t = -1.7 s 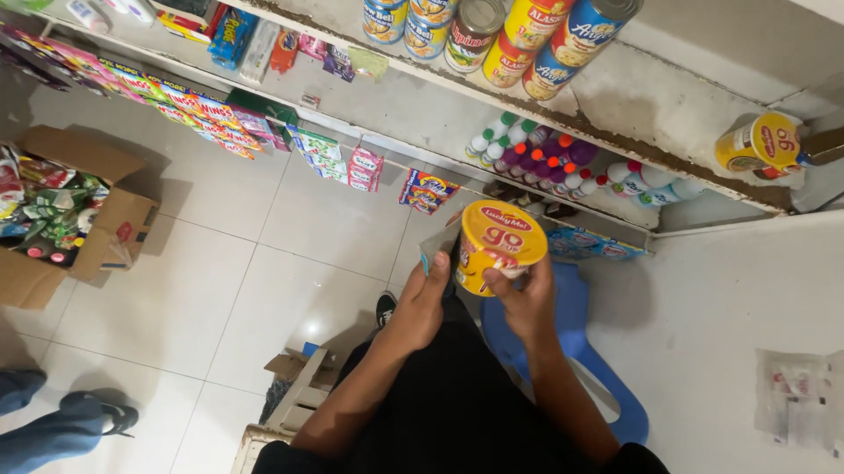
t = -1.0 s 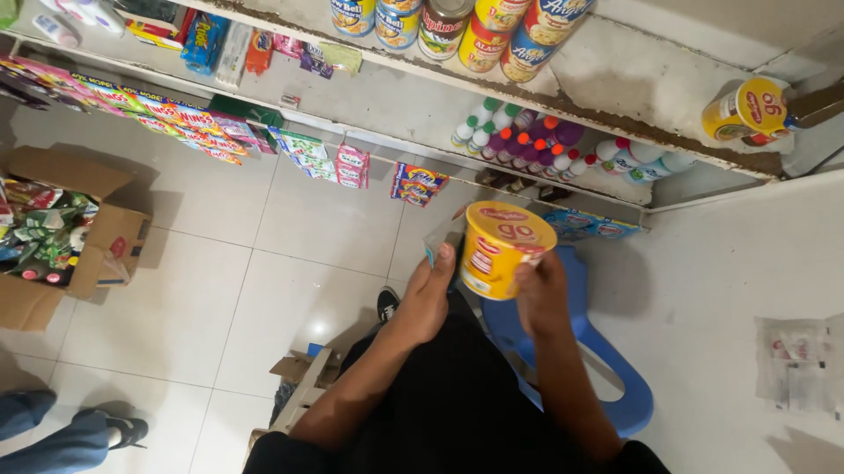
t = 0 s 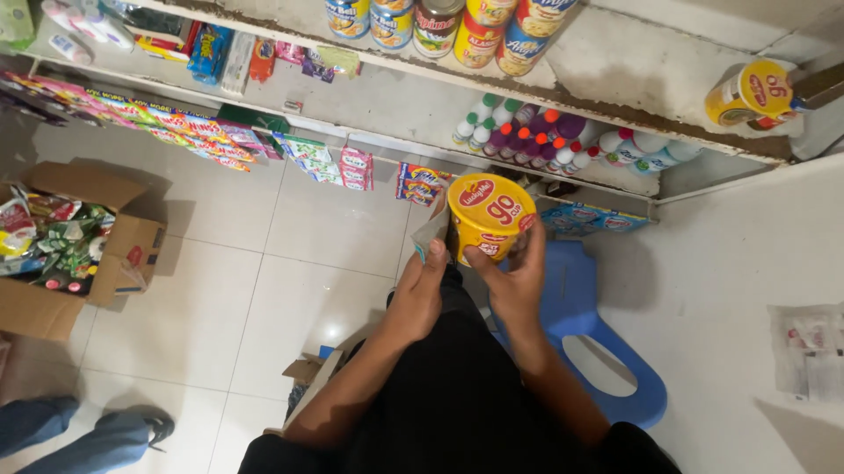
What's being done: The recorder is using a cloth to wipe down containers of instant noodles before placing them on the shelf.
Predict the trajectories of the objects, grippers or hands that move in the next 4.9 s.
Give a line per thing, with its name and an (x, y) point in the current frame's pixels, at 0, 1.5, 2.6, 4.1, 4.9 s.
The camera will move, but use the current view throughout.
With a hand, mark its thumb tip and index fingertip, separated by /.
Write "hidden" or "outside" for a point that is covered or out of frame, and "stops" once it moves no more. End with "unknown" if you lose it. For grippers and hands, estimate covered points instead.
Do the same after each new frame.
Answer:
yellow instant noodle cup: (489, 217) (498, 236) (488, 234) (486, 241) (482, 235)
left hand: (433, 236)/(459, 220) (441, 243)/(462, 207) (429, 247)/(448, 211) (427, 236)/(458, 213) (429, 248)/(439, 210)
right hand: (460, 257)/(518, 209) (473, 272)/(499, 233) (458, 267)/(499, 229) (463, 285)/(487, 240) (461, 279)/(488, 233)

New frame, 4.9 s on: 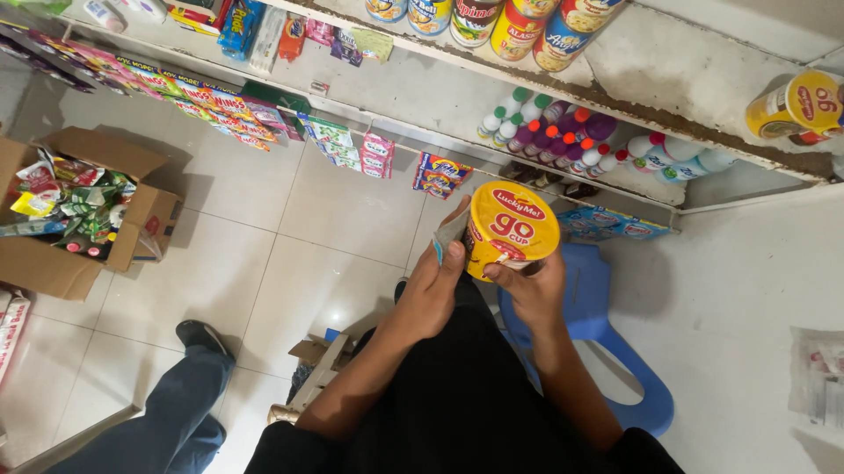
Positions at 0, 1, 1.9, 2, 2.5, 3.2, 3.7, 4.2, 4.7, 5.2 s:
yellow instant noodle cup: (510, 230) (510, 237) (531, 229) (539, 228) (550, 234) (562, 243) (566, 248) (561, 249) (566, 246) (573, 250)
gray and blue cloth: (451, 233) (449, 233) (475, 223) (486, 223) (504, 238) (520, 251) (528, 253) (520, 251) (530, 252) (527, 246)
left hand: (461, 243)/(472, 203) (459, 233)/(486, 210) (489, 218)/(509, 201) (500, 217)/(517, 202) (520, 232)/(530, 215) (537, 244)/(550, 234) (548, 244)/(558, 234) (539, 241)/(553, 239) (554, 247)/(560, 227) (541, 242)/(558, 231)
right hand: (485, 274)/(516, 228) (479, 285)/(519, 233) (499, 273)/(540, 226) (509, 275)/(547, 226) (523, 286)/(558, 230) (539, 296)/(572, 241) (543, 299)/(575, 242) (542, 297)/(572, 240) (541, 294)/(577, 244) (551, 297)/(588, 245)

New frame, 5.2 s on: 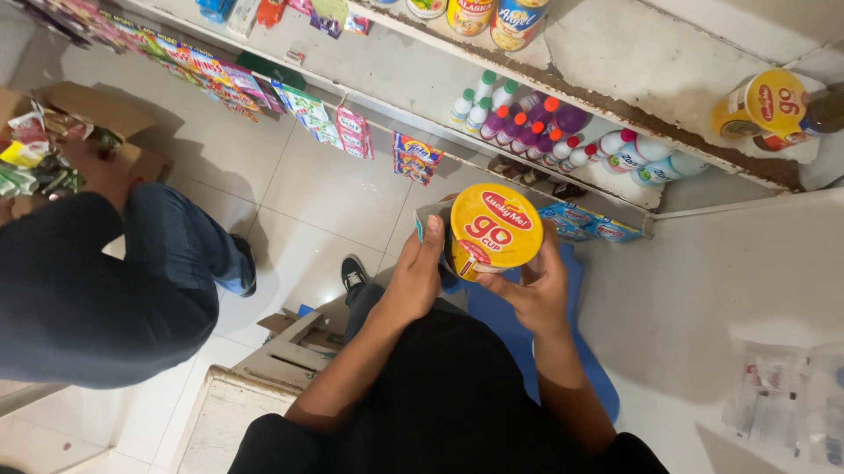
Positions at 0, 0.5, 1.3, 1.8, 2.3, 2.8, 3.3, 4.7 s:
yellow instant noodle cup: (494, 230) (495, 229) (500, 228) (496, 227) (519, 228) (506, 229) (488, 218) (465, 214)
gray and blue cloth: (433, 219) (433, 216) (441, 218) (440, 217) (458, 223) (446, 226) (427, 228) (406, 230)
left hand: (440, 212)/(473, 207) (448, 203)/(474, 206) (452, 212)/(480, 197) (454, 208)/(487, 194) (459, 222)/(486, 192) (452, 227)/(473, 197) (433, 229)/(447, 192) (415, 222)/(442, 205)
right hand: (470, 279)/(510, 226) (471, 277)/(511, 223) (476, 276)/(517, 221) (472, 272)/(517, 219) (499, 270)/(544, 218) (481, 263)/(545, 213) (443, 257)/(526, 202) (437, 267)/(497, 199)

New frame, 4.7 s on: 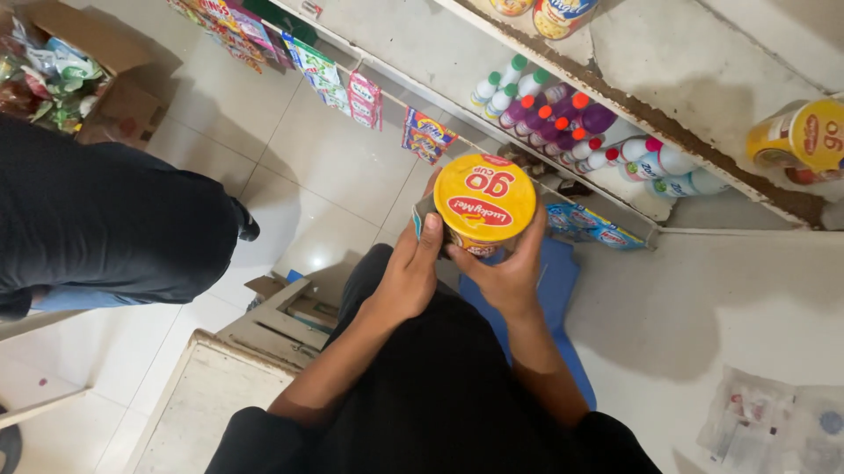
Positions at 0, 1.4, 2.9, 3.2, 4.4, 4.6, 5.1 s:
yellow instant noodle cup: (484, 204) (370, 193) (325, 177) (335, 157) (459, 132) (460, 128) (477, 159)
gray and blue cloth: (425, 213) (282, 210) (268, 230) (284, 209) (373, 89) (384, 93) (427, 114)
left hand: (436, 206)/(465, 192) (281, 210)/(296, 159) (270, 227)/(263, 184) (277, 201)/(273, 154) (376, 81)/(400, 51) (382, 89)/(412, 61) (426, 86)/(467, 95)
right hand: (447, 255)/(521, 193) (374, 255)/(381, 160) (348, 242)/(325, 141) (354, 226)/(342, 97) (433, 193)/(459, 131) (423, 178)/(456, 136) (443, 195)/(499, 154)

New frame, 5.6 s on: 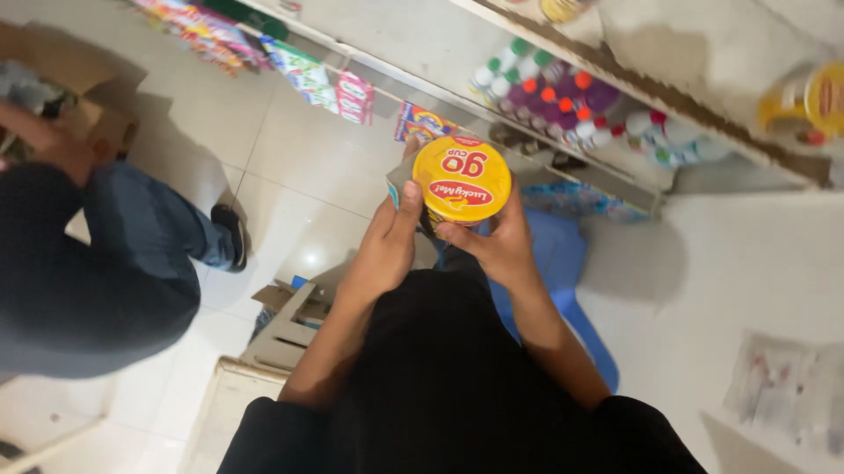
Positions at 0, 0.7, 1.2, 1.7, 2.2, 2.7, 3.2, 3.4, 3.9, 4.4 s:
yellow instant noodle cup: (462, 184) (429, 188) (435, 192) (419, 194) (432, 184) (442, 185) (436, 183) (435, 183) (450, 193) (458, 183)
gray and blue cloth: (402, 182) (362, 198) (364, 193) (348, 186) (363, 176) (371, 180) (369, 182) (368, 183) (382, 189) (392, 182)
left hand: (419, 168)/(436, 150) (375, 195)/(401, 191) (376, 188)/(412, 174) (347, 184)/(401, 165) (371, 179)/(392, 139) (386, 174)/(431, 168) (381, 179)/(405, 154) (380, 185)/(395, 149) (383, 184)/(425, 182) (381, 177)/(422, 177)
right hand: (433, 235)/(473, 171) (410, 240)/(435, 175) (421, 253)/(450, 174) (410, 258)/(437, 174) (414, 243)/(446, 170) (427, 241)/(456, 177) (421, 237)/(446, 166) (423, 237)/(445, 168) (424, 251)/(459, 182) (429, 233)/(469, 176)

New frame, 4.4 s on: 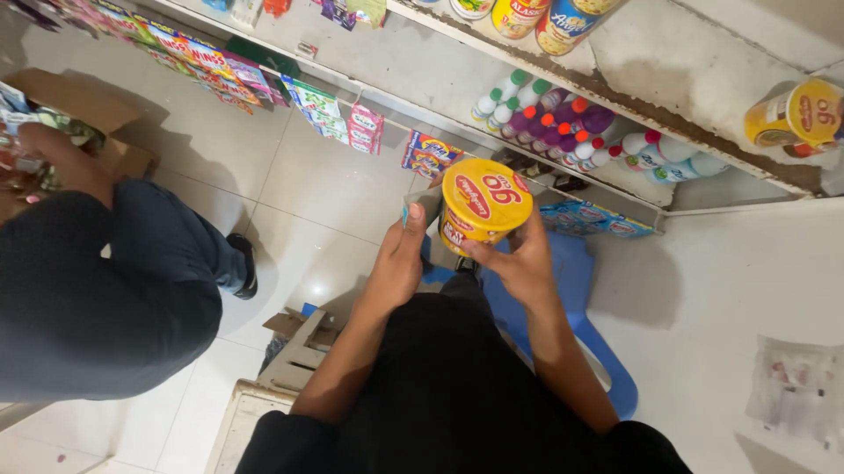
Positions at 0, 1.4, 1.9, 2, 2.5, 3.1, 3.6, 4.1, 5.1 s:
yellow instant noodle cup: (483, 205) (465, 218) (469, 204) (464, 216) (490, 203) (481, 214) (478, 216) (493, 195) (486, 203)
gray and blue cloth: (423, 208) (408, 207) (412, 202) (407, 200) (436, 204) (426, 199) (417, 202) (432, 202) (428, 201)
left hand: (416, 205)/(450, 202) (409, 195)/(455, 183) (417, 198)/(450, 172) (415, 197)/(457, 178) (441, 201)/(473, 181) (427, 198)/(466, 179) (419, 192)/(471, 188) (432, 200)/(461, 170) (426, 209)/(451, 165)
right hand: (458, 255)/(492, 199) (446, 272)/(485, 197) (445, 260)/(500, 185) (451, 266)/(500, 179) (461, 246)/(515, 185) (476, 254)/(504, 202) (449, 271)/(512, 182) (459, 249)/(518, 187) (460, 250)/(495, 201)

